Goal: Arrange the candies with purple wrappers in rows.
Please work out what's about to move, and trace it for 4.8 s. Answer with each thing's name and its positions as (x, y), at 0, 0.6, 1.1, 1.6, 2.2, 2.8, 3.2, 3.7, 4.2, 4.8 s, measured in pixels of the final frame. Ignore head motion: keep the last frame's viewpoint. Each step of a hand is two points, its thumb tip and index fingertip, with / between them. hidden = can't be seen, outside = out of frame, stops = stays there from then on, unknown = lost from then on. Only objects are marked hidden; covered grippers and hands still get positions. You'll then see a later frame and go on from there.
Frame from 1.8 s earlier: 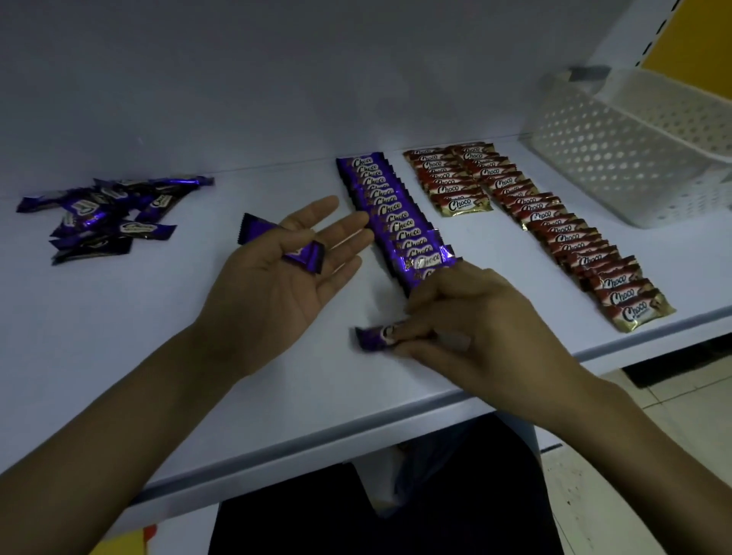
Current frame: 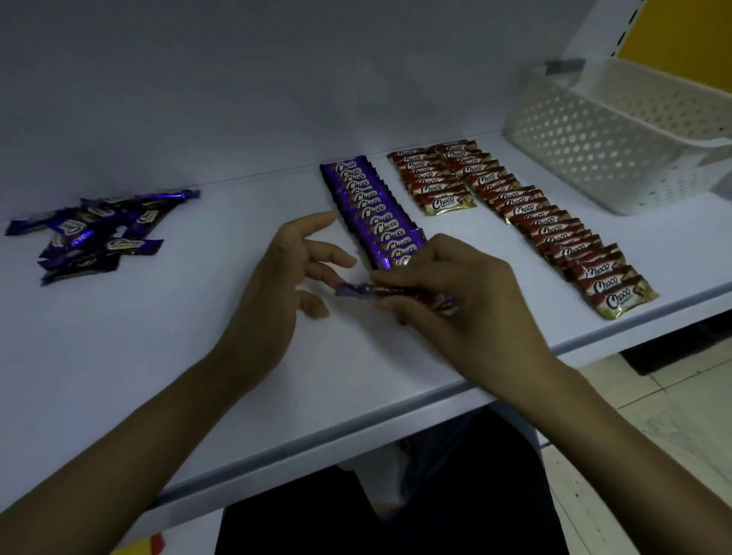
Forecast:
purple Choco candy: (377, 291) (427, 338) (443, 317) (442, 316) (437, 321) stops
bunch of purple candies: (97, 232) (97, 232) (97, 232) (97, 232) (97, 232) (97, 232) (97, 232) (126, 216) (142, 212) (73, 155)
left hand: (313, 214)/(346, 214) (330, 251)/(338, 232) (382, 304)/(361, 289) (410, 348)/(379, 323) (327, 300)/(300, 272) (384, 360)/(370, 350) (349, 334)/(341, 322) (181, 231)/(125, 187) (158, 219)/(152, 208) (101, 157)/(99, 147)
right hand: (382, 298)/(374, 269) (442, 336)/(431, 308) (464, 304)/(453, 279) (477, 298)/(463, 290) (446, 267)/(430, 232) (481, 270)/(458, 245) (458, 254)/(435, 230) (192, 243)/(188, 222) (195, 225)/(195, 223) (197, 202)/(186, 205)

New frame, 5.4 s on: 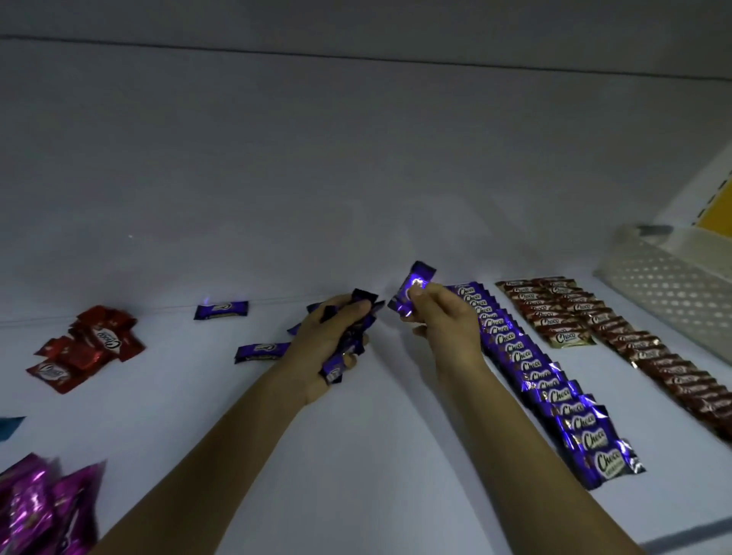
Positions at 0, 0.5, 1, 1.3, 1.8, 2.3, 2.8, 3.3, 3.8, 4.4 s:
purple Choco candy: (413, 287) (413, 331) (396, 323) (392, 321) (406, 302) (408, 292) (410, 292) (413, 293) stops
purple Choco candy: hidden hidden hidden hidden hidden hidden (361, 298) (406, 290) (420, 344) (419, 300)
left hand: (367, 305)/(369, 304) (361, 297)/(365, 296) (358, 297)/(363, 296) (356, 296)/(361, 294) (354, 295)/(361, 293) (356, 297)/(364, 294) (353, 291)/(373, 296) (341, 284)/(368, 294) (346, 287)/(369, 293) (355, 294)/(372, 292)
right hand: (412, 289)/(408, 290) (456, 302)/(436, 297) (409, 326)/(424, 334) (399, 317)/(394, 315) (383, 321)/(408, 308) (396, 295)/(409, 300) (391, 287)/(385, 283) (423, 283)/(417, 274) (449, 327)/(429, 335) (429, 298)/(425, 289)

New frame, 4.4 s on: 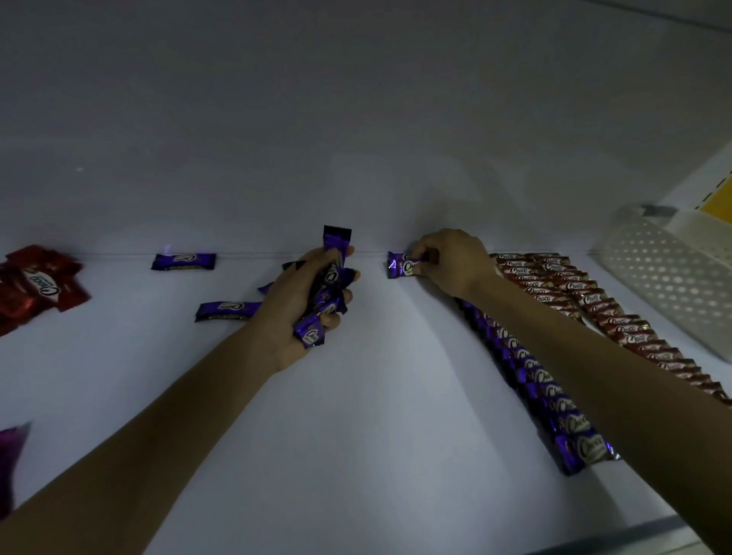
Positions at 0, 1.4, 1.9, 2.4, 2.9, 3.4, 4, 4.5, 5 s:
purple Choco candy: (336, 245) (408, 307) (403, 306) (413, 305) (416, 279) (409, 270) (412, 269) (416, 267) (410, 273)
right hand: (416, 265)/(413, 255) (414, 303)/(404, 291) (405, 297)/(402, 286) (405, 299)/(408, 295) (419, 280)/(416, 265) (392, 270)/(386, 244) (406, 280)/(396, 254) (419, 276)/(407, 252) (413, 262)/(408, 257)

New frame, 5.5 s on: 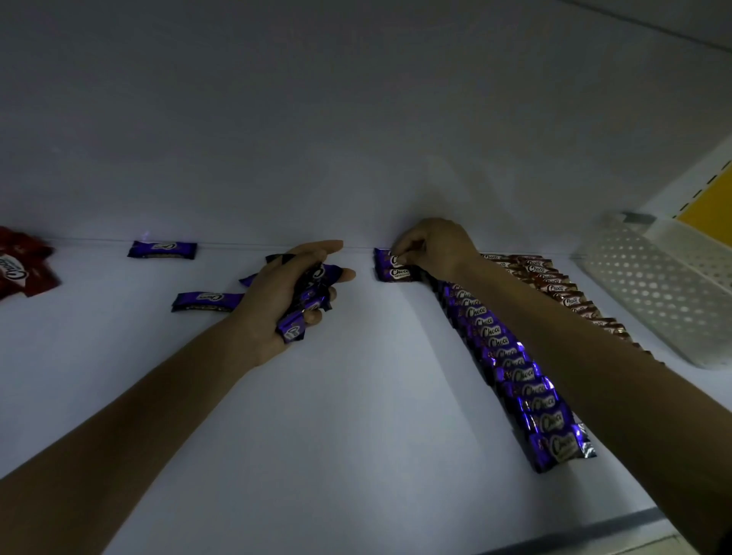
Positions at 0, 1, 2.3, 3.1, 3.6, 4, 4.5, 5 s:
bunch of purple candies: (309, 296) (309, 295) (303, 287) (323, 302) (324, 301) (324, 302) (301, 294) (317, 298)
purple Choco candy: hidden hidden (350, 289) (389, 307) (407, 276) (408, 275) hidden hidden
purple Choco candy: hidden hidden hidden hidden hidden hidden (335, 291) (383, 276)
left hand: (322, 253)/(344, 246) (321, 253)/(343, 249) (285, 244)/(331, 264) (336, 277)/(340, 268) (335, 273)/(342, 270) (337, 273)/(340, 270) (312, 239)/(335, 258) (334, 270)/(342, 267)
right hand: (398, 258)/(393, 255) (406, 274)/(408, 259) (357, 280)/(348, 272) (387, 296)/(385, 283) (418, 281)/(405, 254) (414, 284)/(405, 258) (320, 305)/(323, 280) (390, 272)/(391, 276)

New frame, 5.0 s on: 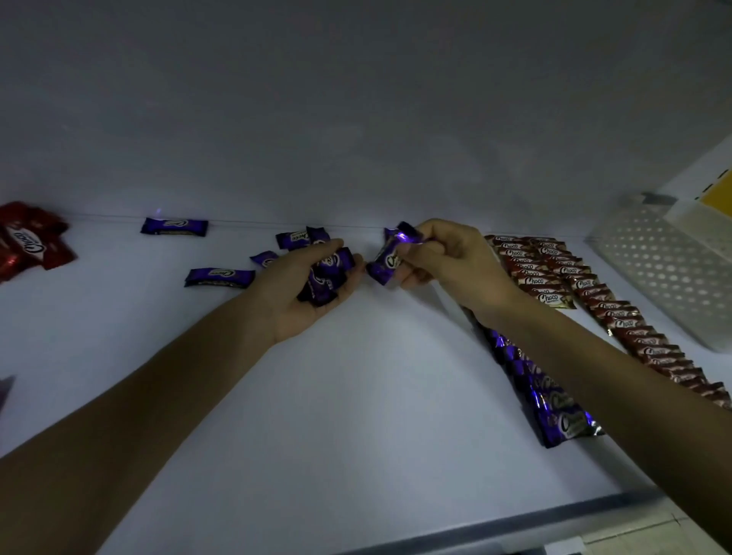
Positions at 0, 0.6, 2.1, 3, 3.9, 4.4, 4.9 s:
bunch of purple candies: (327, 276) (327, 275) (339, 280) (339, 280) (339, 278) (342, 281) (336, 278)
purple Choco candy: (393, 254) (390, 297) (417, 261) stops
purple Choco candy: hidden hidden (432, 237) (427, 274) (421, 272) stops
purple Choco candy: hidden hidden hidden hidden (386, 263) (426, 293) (402, 299)
left hand: (345, 247)/(352, 245) (345, 247)/(355, 249) (363, 271)/(375, 255) (360, 267)/(371, 252) (383, 281)/(384, 266) (361, 262)/(371, 255) (350, 261)/(358, 242)
right hand: (401, 250)/(402, 254) (392, 307)/(394, 293) (425, 238)/(426, 241) (427, 275)/(430, 264) (405, 263)/(395, 257) (428, 286)/(419, 284) (413, 300)/(408, 284)

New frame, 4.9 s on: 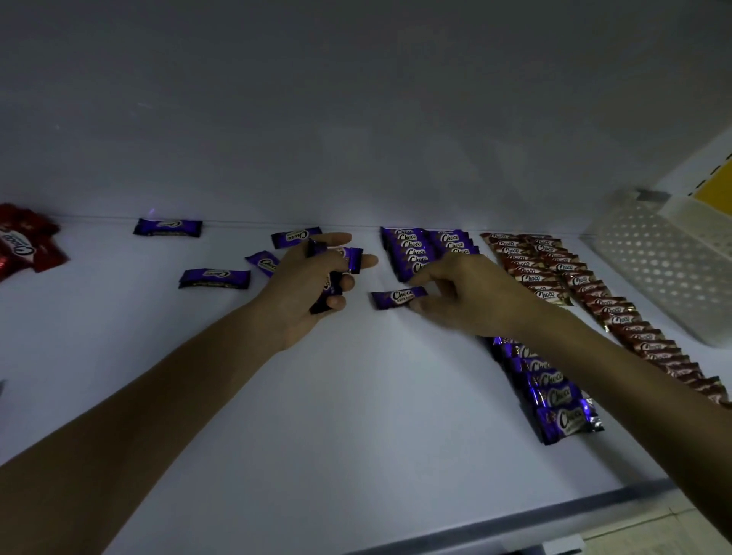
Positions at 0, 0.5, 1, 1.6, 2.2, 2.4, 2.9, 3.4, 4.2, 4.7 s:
purple Choco candy: (399, 298) (409, 297) (417, 277) stops
purple Choco candy: (347, 259) (363, 260) (361, 260) (408, 311) (405, 317) (402, 316) (421, 289) (419, 288) stops
purple Choco candy: hidden hidden hidden hidden hidden hidden (344, 280) (371, 287) (414, 316) (417, 299)
purple Choco candy: hidden hidden hidden hidden hidden hidden hidden hidden (312, 275) (339, 267)
left hand: (346, 260)/(354, 241) (359, 255)/(367, 248) (356, 255)/(360, 249) (349, 254)/(360, 247) (350, 254)/(363, 249) (351, 253)/(362, 249) (344, 246)/(363, 244) (353, 233)/(377, 216) (333, 226)/(350, 236) (320, 219)/(362, 217)
right hand: (410, 298)/(405, 282) (410, 294)/(409, 290) (419, 267)/(421, 261) (444, 301)/(424, 306) (418, 323)/(441, 328) (399, 320)/(396, 303) (419, 281)/(417, 267) (359, 297)/(372, 282) (418, 320)/(417, 303) (410, 286)/(408, 277)

